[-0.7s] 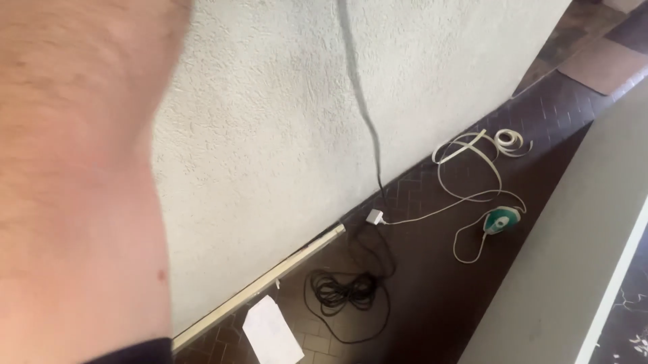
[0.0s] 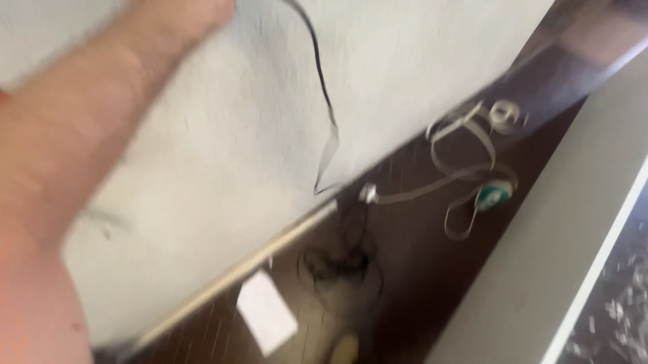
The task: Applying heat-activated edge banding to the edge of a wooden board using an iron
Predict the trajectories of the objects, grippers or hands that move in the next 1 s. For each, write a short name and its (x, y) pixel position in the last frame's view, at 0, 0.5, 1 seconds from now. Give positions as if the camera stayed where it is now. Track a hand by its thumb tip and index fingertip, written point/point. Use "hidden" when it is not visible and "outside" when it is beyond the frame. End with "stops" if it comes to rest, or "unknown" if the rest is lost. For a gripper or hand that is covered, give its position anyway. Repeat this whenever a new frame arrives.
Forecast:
black extension cord: (342, 258) (341, 260) (325, 285)
left hand: (210, 32)/(206, 44) (313, 237)/(302, 235) outside

